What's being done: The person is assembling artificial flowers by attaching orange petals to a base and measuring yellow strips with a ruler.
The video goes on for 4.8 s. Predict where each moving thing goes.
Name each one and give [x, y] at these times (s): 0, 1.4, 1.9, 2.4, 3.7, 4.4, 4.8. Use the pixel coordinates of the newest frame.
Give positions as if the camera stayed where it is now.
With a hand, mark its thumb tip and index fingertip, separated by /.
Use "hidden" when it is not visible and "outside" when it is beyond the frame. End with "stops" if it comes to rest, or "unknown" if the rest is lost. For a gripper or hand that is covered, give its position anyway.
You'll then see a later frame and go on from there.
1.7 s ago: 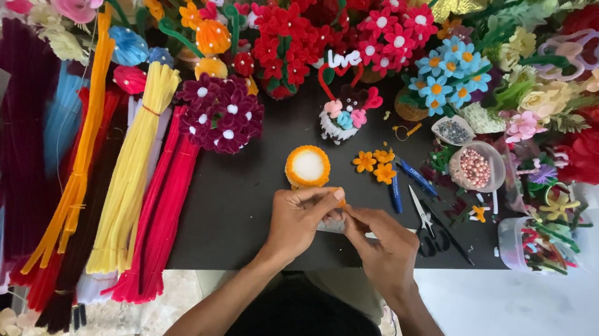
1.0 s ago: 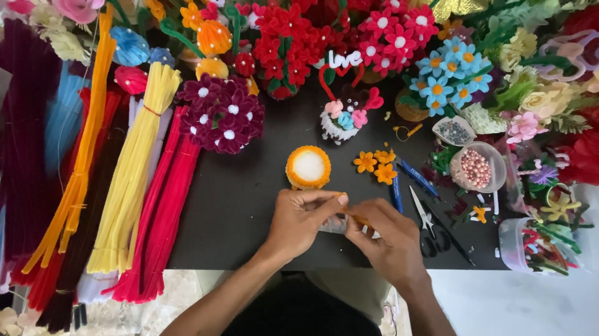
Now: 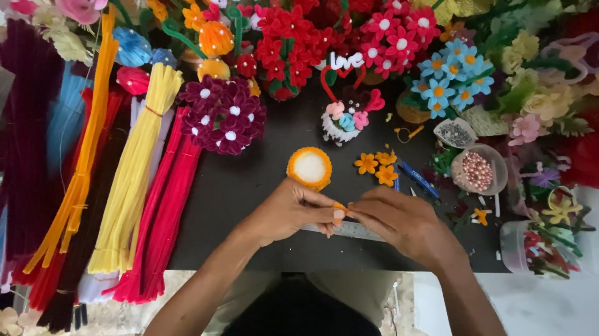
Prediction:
short orange pipe cleaner: [343, 208] [349, 195] [346, 195] [345, 196] [347, 195] [348, 203] [357, 215]
left hand: [342, 218]/[346, 212] [344, 200]/[350, 202] [348, 200]/[356, 199] [341, 194]/[348, 194] [348, 195]/[355, 197] [348, 194]/[352, 190] [350, 197]/[354, 199]
right hand: [357, 219]/[350, 213] [359, 210]/[356, 196] [356, 205]/[355, 196] [347, 216]/[346, 194] [348, 220]/[351, 201] [352, 216]/[353, 207] [353, 219]/[352, 210]

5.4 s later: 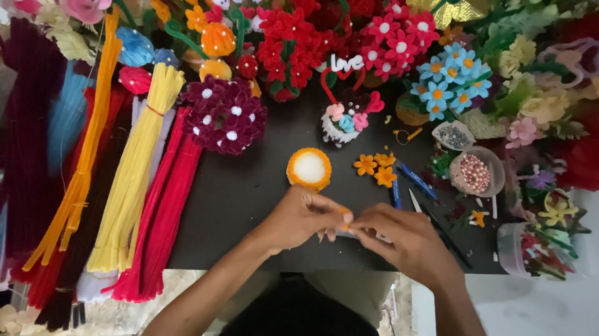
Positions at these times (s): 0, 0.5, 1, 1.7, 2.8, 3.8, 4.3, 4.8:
short orange pipe cleaner: [346, 222] [341, 250] [332, 234] [334, 223] [346, 204] [344, 198] [348, 208] [341, 207]
left hand: [351, 218]/[352, 223] [339, 257]/[342, 259] [331, 244]/[335, 243] [337, 232]/[338, 235] [341, 208]/[346, 208] [344, 193]/[348, 193] [346, 200]/[350, 199] [347, 212]/[350, 215]
right hand: [355, 235]/[350, 225] [342, 264]/[350, 252] [344, 242]/[341, 231] [347, 230]/[344, 224] [355, 216]/[357, 204] [349, 216]/[348, 205] [347, 216]/[348, 211] [352, 227]/[351, 213]

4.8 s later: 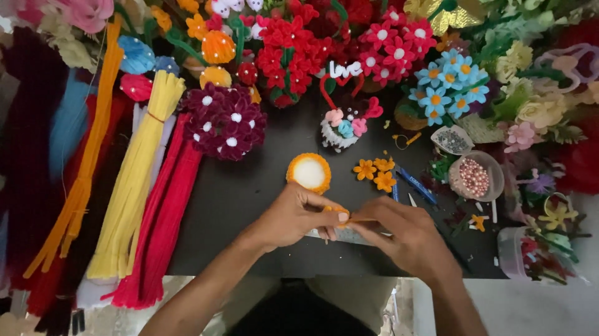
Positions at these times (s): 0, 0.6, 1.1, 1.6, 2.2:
short orange pipe cleaner: [341, 213] [345, 226] [338, 218] stops
left hand: [347, 217]/[350, 220] [345, 239]/[350, 231] [345, 235]/[348, 224] [345, 230]/[347, 231] [348, 222]/[351, 224]

